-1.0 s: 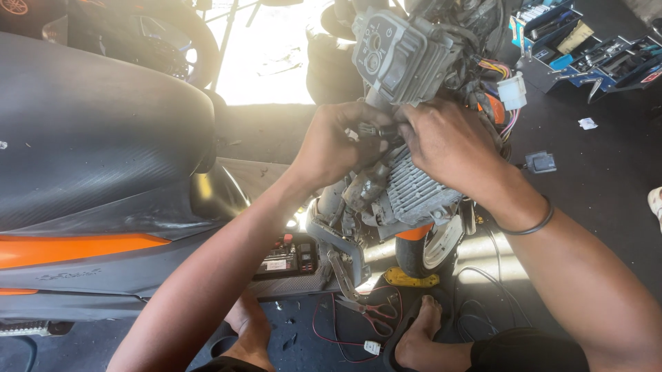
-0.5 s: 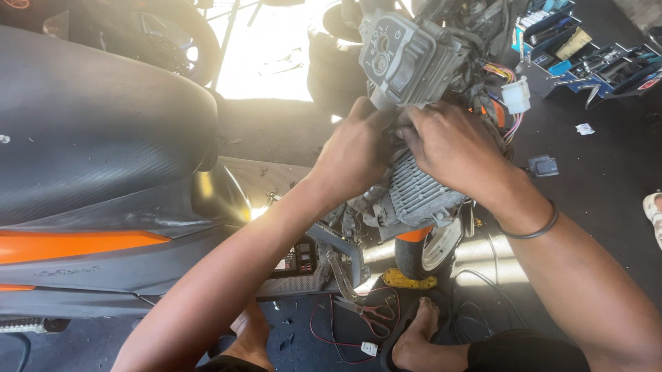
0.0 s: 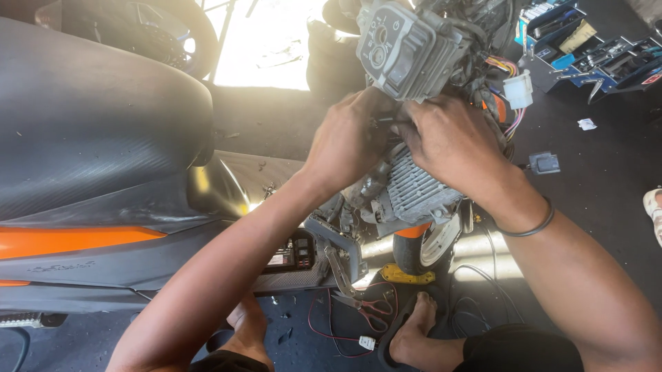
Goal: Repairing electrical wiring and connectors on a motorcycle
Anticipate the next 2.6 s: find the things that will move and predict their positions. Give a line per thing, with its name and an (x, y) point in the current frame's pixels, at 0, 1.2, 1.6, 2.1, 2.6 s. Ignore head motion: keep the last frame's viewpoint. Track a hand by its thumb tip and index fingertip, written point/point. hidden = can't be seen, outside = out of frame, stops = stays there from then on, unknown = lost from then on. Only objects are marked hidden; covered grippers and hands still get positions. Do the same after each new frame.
left hand: (382, 128)/(387, 114) (384, 130)/(384, 117) (383, 136)/(385, 124) (392, 139)/(400, 122) (378, 138)/(396, 129)

